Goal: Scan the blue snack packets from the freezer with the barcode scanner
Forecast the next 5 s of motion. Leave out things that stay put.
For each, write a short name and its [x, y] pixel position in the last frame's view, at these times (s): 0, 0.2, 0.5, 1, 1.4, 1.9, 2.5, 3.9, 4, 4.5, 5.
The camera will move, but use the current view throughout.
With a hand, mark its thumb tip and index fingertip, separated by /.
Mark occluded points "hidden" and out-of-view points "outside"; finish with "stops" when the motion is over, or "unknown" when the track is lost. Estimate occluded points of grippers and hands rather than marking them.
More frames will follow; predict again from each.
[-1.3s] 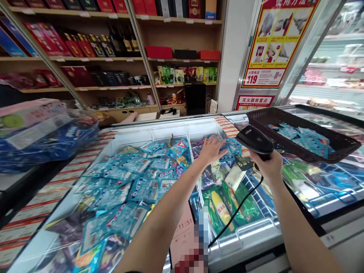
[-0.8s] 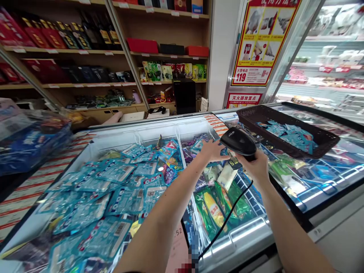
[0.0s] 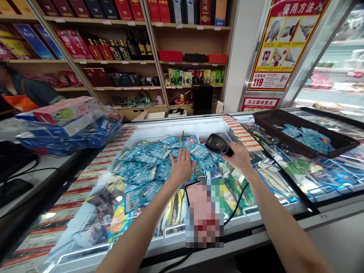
black barcode scanner: [218, 145] [217, 148] [215, 154] [215, 154] [213, 155] [205, 159] [201, 162] [206, 157] [208, 157] [212, 153] [213, 152]
blue snack packet: hidden hidden hidden [188, 146] [189, 149] [178, 154] [180, 155] [171, 152] [167, 153] [169, 148] [169, 148]
pile of blue snack packets: [151, 165] [147, 166] [138, 165] [134, 167] stops
left hand: [197, 160]/[192, 149] [194, 165]/[192, 155] [181, 164]/[181, 155] [201, 153]/[193, 150] [191, 155]/[187, 142] [175, 155]/[176, 149] [177, 156]/[177, 150] [168, 153]/[164, 144] [164, 154]/[161, 145] [184, 165]/[183, 156] [188, 158]/[187, 155]
right hand: [224, 153]/[225, 147] [222, 157]/[224, 151] [221, 161]/[221, 154] [221, 161]/[220, 154] [220, 162]/[219, 154] [212, 164]/[209, 155] [209, 168]/[207, 159] [213, 163]/[212, 156] [215, 163]/[215, 156] [219, 161]/[218, 154] [220, 159]/[221, 152]

